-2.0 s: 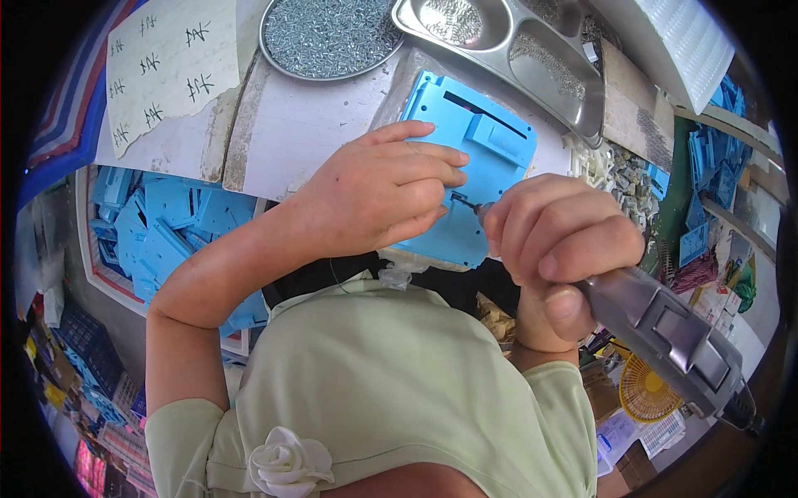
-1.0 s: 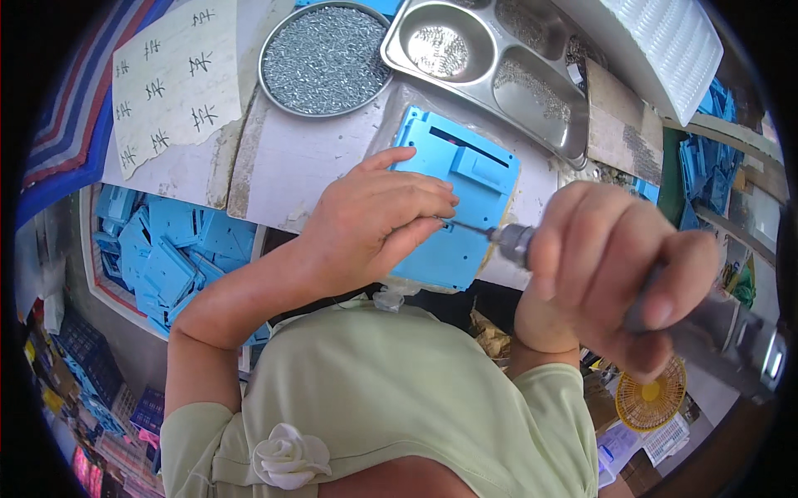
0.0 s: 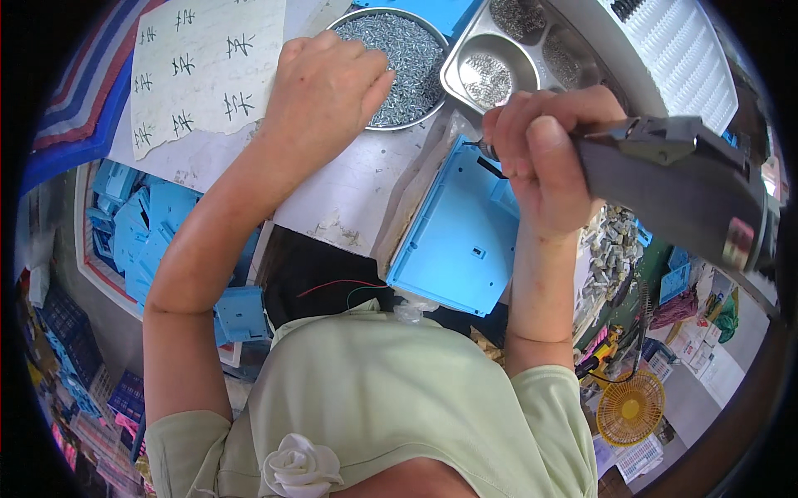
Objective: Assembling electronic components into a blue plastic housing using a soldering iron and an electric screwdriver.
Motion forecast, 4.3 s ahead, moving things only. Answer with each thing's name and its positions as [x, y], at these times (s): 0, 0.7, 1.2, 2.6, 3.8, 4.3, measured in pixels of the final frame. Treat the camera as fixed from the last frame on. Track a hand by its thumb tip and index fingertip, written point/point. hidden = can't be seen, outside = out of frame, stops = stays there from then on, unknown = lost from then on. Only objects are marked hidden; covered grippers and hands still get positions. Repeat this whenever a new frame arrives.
gray electric screwdriver: [648, 174] [661, 234] [638, 330] [504, 433] [635, 384] [665, 297]
closed blue plastic housing: [464, 229] [464, 229] [464, 229] [464, 229] [470, 233] [151, 226]
left hand: [385, 80]/[373, 73] [419, 198]/[431, 190] [413, 225]/[415, 221] [326, 223]/[360, 198] [474, 218]/[505, 199] [137, 263]/[135, 261]
right hand: [537, 116]/[540, 119] [583, 222]/[590, 171] [603, 369]/[581, 300] [381, 376]/[412, 358] [607, 367]/[609, 333] [683, 329]/[688, 302]

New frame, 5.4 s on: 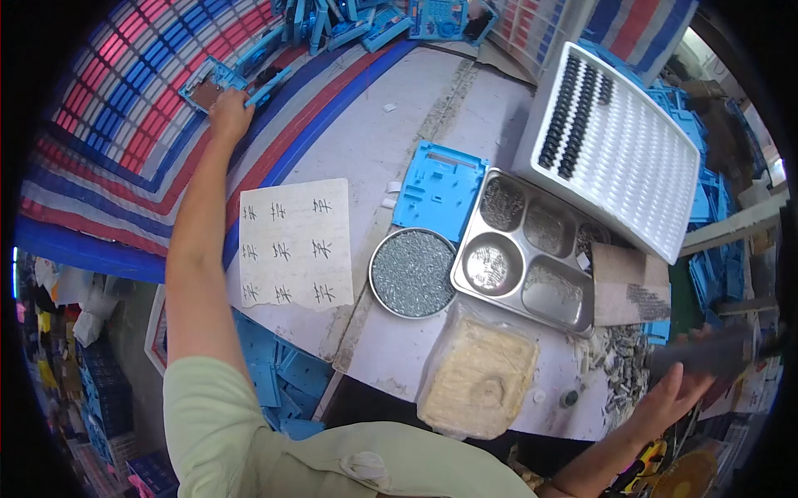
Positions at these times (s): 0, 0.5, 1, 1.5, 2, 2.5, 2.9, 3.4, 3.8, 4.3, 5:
gray electric screwdriver: [698, 356] [649, 286] stops
open blue housing with circuit board: [212, 87] [453, 330] [484, 375] stops
left hand: [245, 106]/[241, 103] [414, 407]/[417, 401] [445, 419]/[454, 416] [449, 425]/[458, 418] [435, 416]/[440, 413] [408, 439]/[408, 436] [421, 418]/[426, 409] [422, 418]/[429, 409] [425, 420]/[430, 409] [423, 419]/[427, 409] [411, 419]/[420, 412]
right hand: [685, 372]/[711, 347] [470, 350]/[437, 330] [519, 370]/[530, 378] [515, 441]/[519, 438] [462, 428]/[467, 406] [434, 423]/[442, 413] [498, 388]/[503, 380] [511, 366]/[514, 363] [511, 363]/[513, 361] [517, 381]/[506, 367] [632, 146]/[632, 137]

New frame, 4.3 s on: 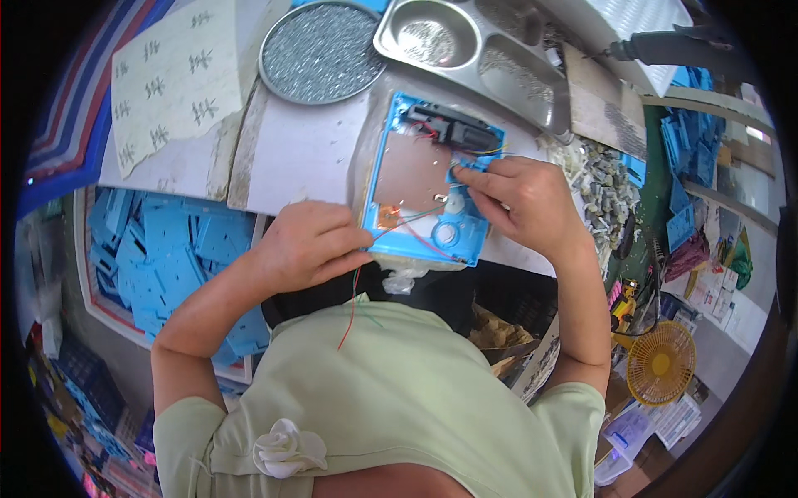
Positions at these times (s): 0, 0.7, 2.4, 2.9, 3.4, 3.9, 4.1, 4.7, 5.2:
small white plastic part: hidden hidden hidden [535, 167] [578, 194] [533, 254] [517, 260] [519, 250] [485, 215]
left hand: [361, 259]/[363, 242] [346, 263]/[354, 250] [340, 254]/[364, 241] [437, 177]/[452, 158] [546, 80]/[554, 73] [464, 252]/[474, 247] [456, 257]/[466, 256] [467, 188]/[464, 173] [434, 179]/[435, 170]
right hand: [481, 192]/[464, 172] outside [450, 244]/[457, 231] [542, 180]/[546, 175] [556, 199]/[564, 177] [496, 258]/[534, 233] [482, 268]/[517, 248] [527, 253]/[501, 230] [475, 226]/[498, 209]

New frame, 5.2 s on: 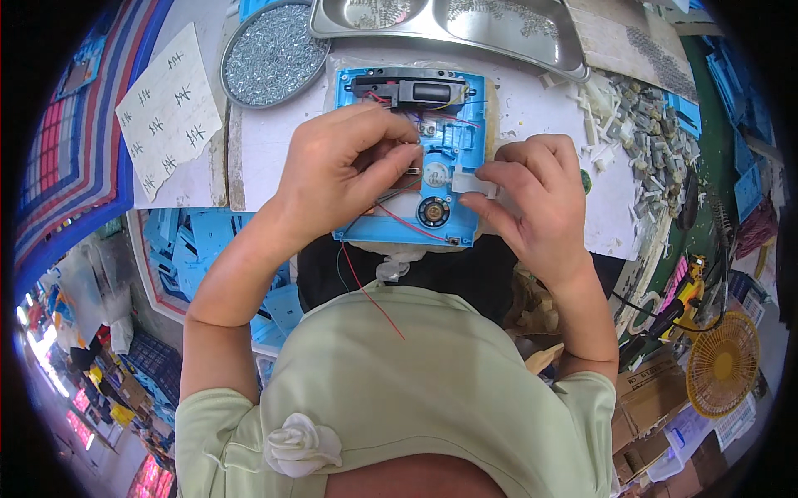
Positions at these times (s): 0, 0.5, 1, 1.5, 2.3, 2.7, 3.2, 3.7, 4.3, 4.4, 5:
small white plastic part: [474, 184] [449, 178] stops
small metal motor: hidden hidden hidden [613, 144] [639, 172] [636, 178] [591, 183] [561, 196] [486, 209] [487, 207] [471, 237]
left hand: [407, 151]/[406, 141] [419, 154]/[416, 143] [404, 154]/[401, 141] [505, 165]/[502, 129] [616, 20]/[614, 14] [622, 13]/[615, 2] [549, 117]/[562, 111] [460, 223]/[473, 198] [453, 223]/[462, 192] [447, 216]/[461, 200] [445, 233]/[447, 220]
right hand: [473, 198]/[490, 174] [450, 201]/[467, 172] [530, 177]/[545, 155] [604, 161]/[624, 143] [636, 185]/[637, 180] [633, 188]/[632, 184] [585, 198]/[584, 166] [554, 219]/[563, 160] [478, 225]/[492, 173] [477, 224]/[493, 174] [475, 252]/[472, 235]

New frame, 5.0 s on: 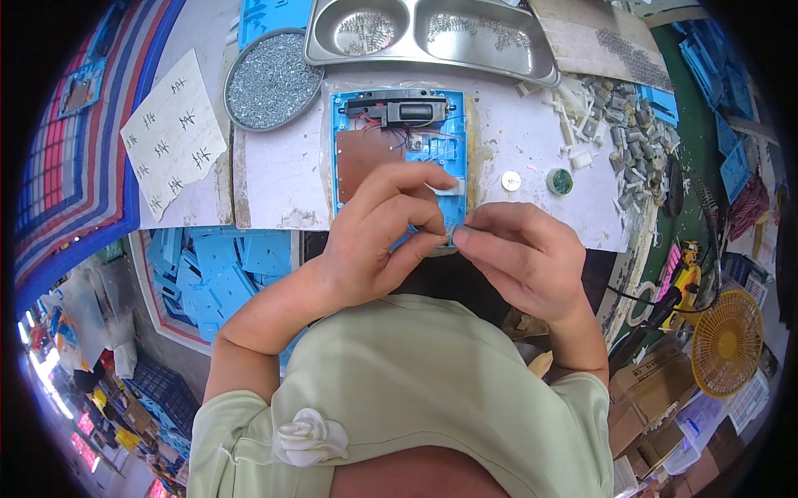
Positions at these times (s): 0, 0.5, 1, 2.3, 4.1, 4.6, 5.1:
small metal motor: [459, 234] [508, 205] [473, 158] [445, 150] stops
black soldering iron: hidden hidden hidden hidden hidden [712, 290] [547, 238]
left hand: [437, 236]/[437, 222] [421, 178]/[416, 148] [388, 208]/[400, 196] [423, 151]/[430, 134] [422, 157]/[430, 145] [424, 165]/[428, 155] [424, 167]/[429, 154]
right hand: [466, 251]/[460, 233] [507, 216]/[512, 196] [482, 173]/[485, 147] [468, 122]/[463, 97] [684, 233]/[685, 226] [717, 293]/[713, 287] [524, 238]/[552, 217]

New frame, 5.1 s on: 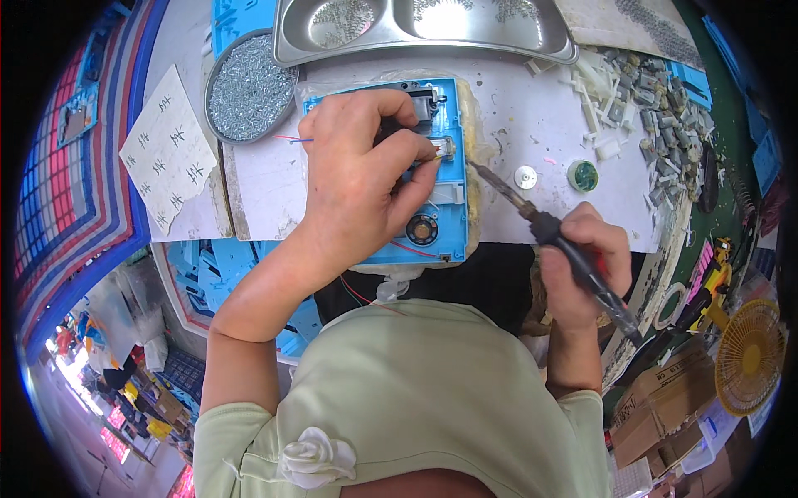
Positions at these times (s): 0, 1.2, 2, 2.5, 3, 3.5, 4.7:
black soldering iron: [564, 249] [553, 246] [542, 231] [531, 233] [545, 237] [562, 224] [442, 104]
left hand: [419, 168]/[422, 155] [418, 170]/[422, 155] [419, 155]/[429, 144] [415, 157]/[425, 147] [416, 157]/[425, 147] [308, 162]/[306, 145] [384, 152]/[388, 147]
right hand: [537, 249]/[570, 225] [523, 246]/[554, 227] [512, 229]/[541, 209] [504, 230]/[528, 217] [518, 232]/[544, 218] [536, 222]/[568, 205] [403, 135]/[408, 64]

